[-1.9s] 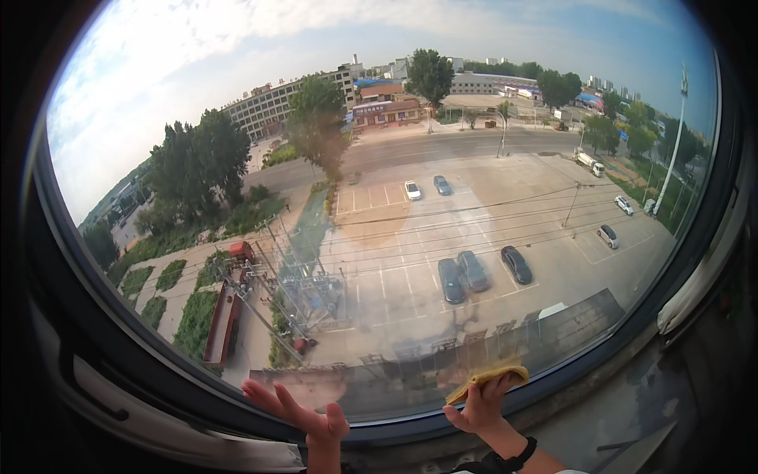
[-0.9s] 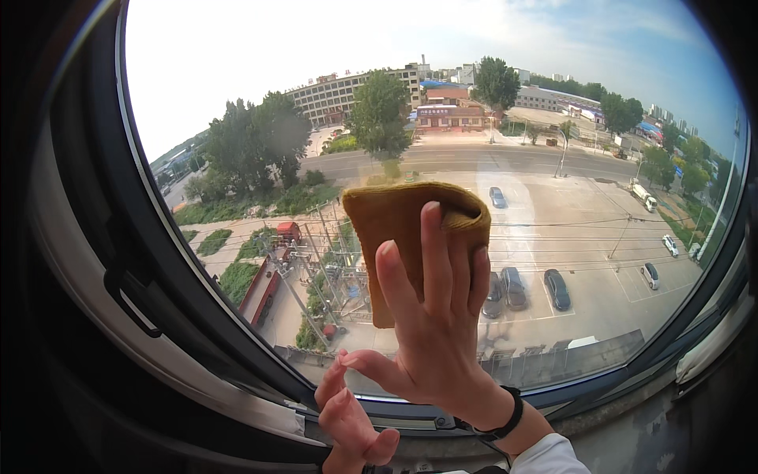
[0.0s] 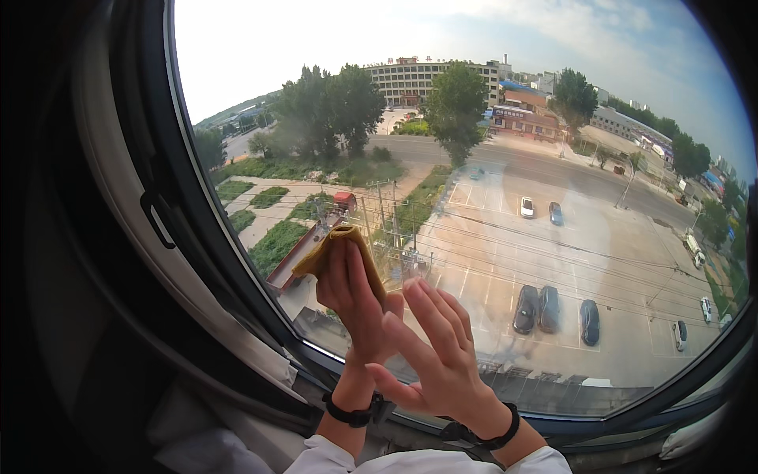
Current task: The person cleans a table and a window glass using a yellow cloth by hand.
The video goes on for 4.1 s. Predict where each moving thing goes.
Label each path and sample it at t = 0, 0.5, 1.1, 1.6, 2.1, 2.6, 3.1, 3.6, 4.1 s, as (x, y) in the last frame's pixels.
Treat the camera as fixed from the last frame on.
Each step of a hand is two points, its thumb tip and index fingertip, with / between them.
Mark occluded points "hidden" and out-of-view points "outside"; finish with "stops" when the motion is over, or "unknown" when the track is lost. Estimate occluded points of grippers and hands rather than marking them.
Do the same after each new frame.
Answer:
yellow cloth: (341, 258) (292, 177) (320, 269) (378, 350) (262, 85) (423, 367) (298, 102) (373, 358) (416, 356)
left hand: (391, 287)/(354, 246) (351, 218)/(293, 124) (405, 318)/(315, 244) (424, 378)/(381, 338) (351, 116)/(291, 33) (449, 384)/(449, 362) (357, 146)/(318, 74) (404, 377)/(373, 350) (440, 374)/(447, 368)
right hand: (379, 370)/(389, 316) (499, 406)/(515, 378) (537, 412)/(551, 392) (561, 404)/(573, 385) (594, 388)/(618, 356) (628, 372)/(650, 343) (624, 374)/(651, 337) (594, 394)/(614, 362) (601, 459)/(617, 440)

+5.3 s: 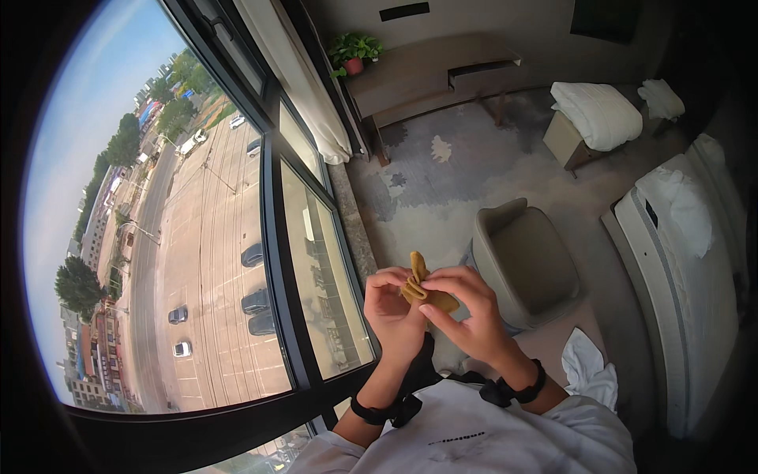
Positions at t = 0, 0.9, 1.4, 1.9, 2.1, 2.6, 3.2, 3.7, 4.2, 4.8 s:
yellow cloth: (423, 288) (386, 185) (428, 138) (417, 119) (407, 112) (393, 95) (419, 84) (416, 79) (390, 102) (374, 101)
left hand: (426, 289)/(401, 281) (392, 178)/(381, 170) (425, 121)/(423, 126) (396, 90)/(398, 98) (384, 87)/(387, 94) (367, 88)/(372, 93) (402, 84)/(402, 89) (395, 74)/(395, 77) (375, 93)/(374, 93) (383, 102)/(377, 96)
right hand: (427, 306)/(427, 284) (399, 171)/(396, 164) (432, 144)/(430, 141) (439, 141)/(438, 144) (433, 125)/(433, 129) (418, 87)/(417, 92) (434, 71)/(435, 77) (436, 75)/(436, 80) (407, 104)/(407, 107) (406, 100)/(407, 101)

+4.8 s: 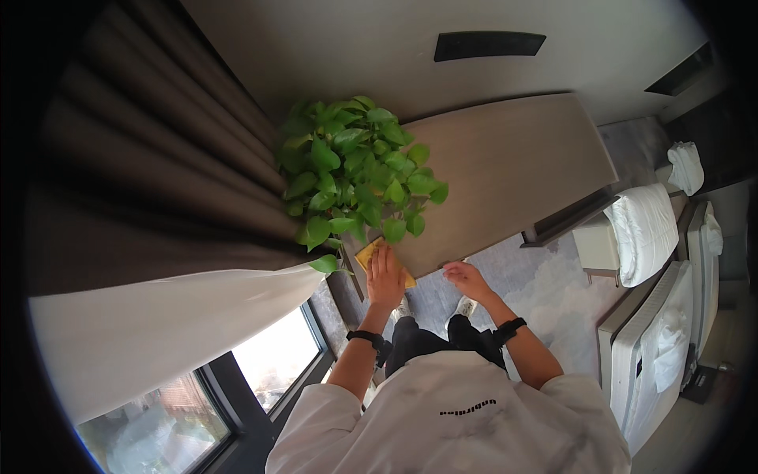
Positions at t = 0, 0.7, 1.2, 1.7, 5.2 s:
yellow cloth: (384, 264) (368, 271) (358, 258) (363, 284) (415, 216)
left hand: (401, 270)/(387, 250) (385, 261)/(365, 238) (384, 246)/(360, 224) (399, 292)/(369, 270) (453, 223)/(415, 202)

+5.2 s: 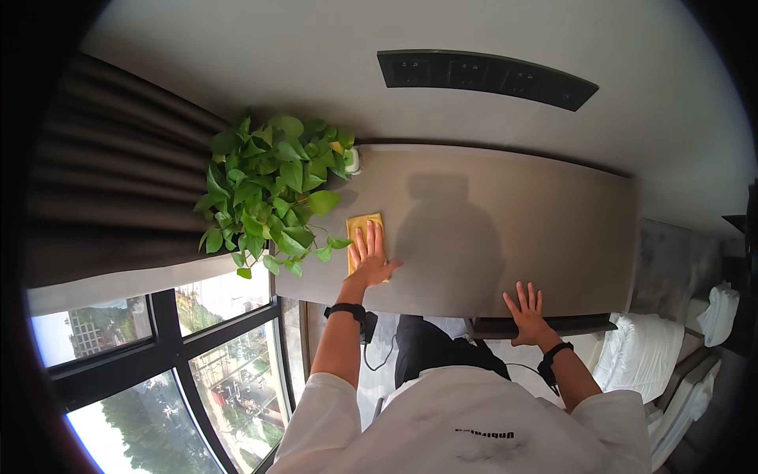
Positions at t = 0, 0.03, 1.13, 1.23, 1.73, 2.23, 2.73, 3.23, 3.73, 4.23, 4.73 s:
yellow cloth: (366, 241) (367, 238) (375, 252) (381, 270) (386, 283) (378, 247) (385, 239) (391, 230) (394, 286) (399, 260) (408, 183)
left hand: (401, 265)/(375, 226) (401, 261)/(375, 222) (407, 270)/(385, 231) (411, 289)/(389, 250) (416, 311)/(394, 272) (409, 278)/(389, 235) unknown
right hand: (514, 344)/(506, 295) (514, 344)/(506, 295) (528, 314)/(501, 293) (529, 313)/(501, 292) (524, 303)/(508, 275) (523, 307)/(525, 270) (528, 315)/(528, 278) (524, 309)/(527, 270) (516, 316)/(526, 267) (518, 322)/(529, 272) (522, 327)/(532, 278)

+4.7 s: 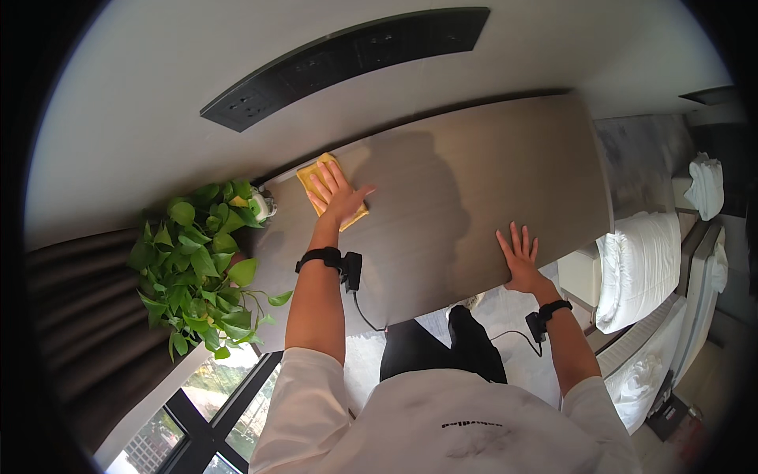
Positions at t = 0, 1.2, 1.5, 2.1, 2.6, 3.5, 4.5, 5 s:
yellow cloth: (330, 190) (375, 273) (360, 234) (353, 186) (406, 287) (383, 207) (421, 283) (422, 265)
left hand: (374, 189)/(331, 161) (424, 277)/(379, 255) (413, 232)/(364, 210) (405, 195)/(357, 162) (454, 299)/(413, 268) (433, 225)/(389, 190) (460, 296)/(424, 268) (463, 272)/(423, 245)
right hand: (508, 283)/(499, 232) (506, 254)/(518, 189) (507, 260)/(520, 194) (508, 253)/(517, 192) (517, 217)/(523, 162) (535, 241)/(553, 187) (535, 226)/(554, 175) (533, 225)/(552, 178)

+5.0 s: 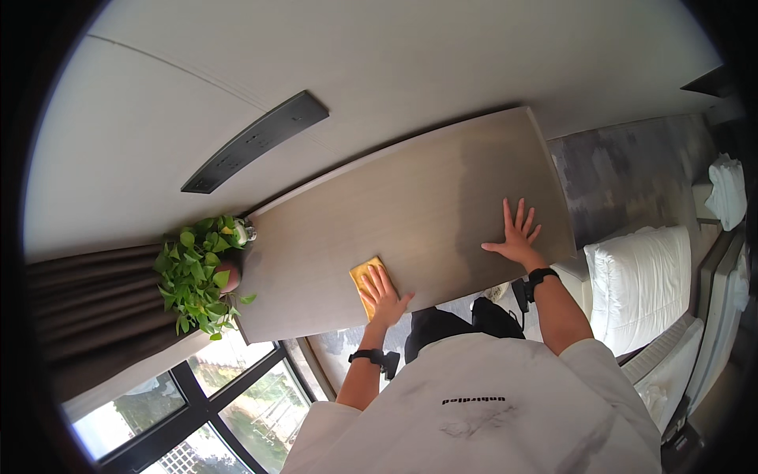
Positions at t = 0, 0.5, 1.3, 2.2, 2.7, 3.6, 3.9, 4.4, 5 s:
yellow cloth: (374, 286) (356, 220) (388, 300) (376, 221) (378, 210) (416, 271) (402, 244) (383, 185) (444, 276)
left hand: (413, 294)/(377, 268) (395, 226)/(359, 200) (424, 308)/(395, 283) (412, 215)/(379, 198) (414, 209)/(382, 189) (458, 275)/(417, 253) (441, 252)/(404, 225) (423, 189)/(389, 162) (480, 290)/(452, 257)
right hand: (484, 250)/(505, 201) (486, 255)/(507, 206) (478, 248)/(499, 199) (487, 264)/(503, 206) (486, 264)/(502, 204) (516, 271)/(525, 215) (512, 263)/(518, 205) unknown

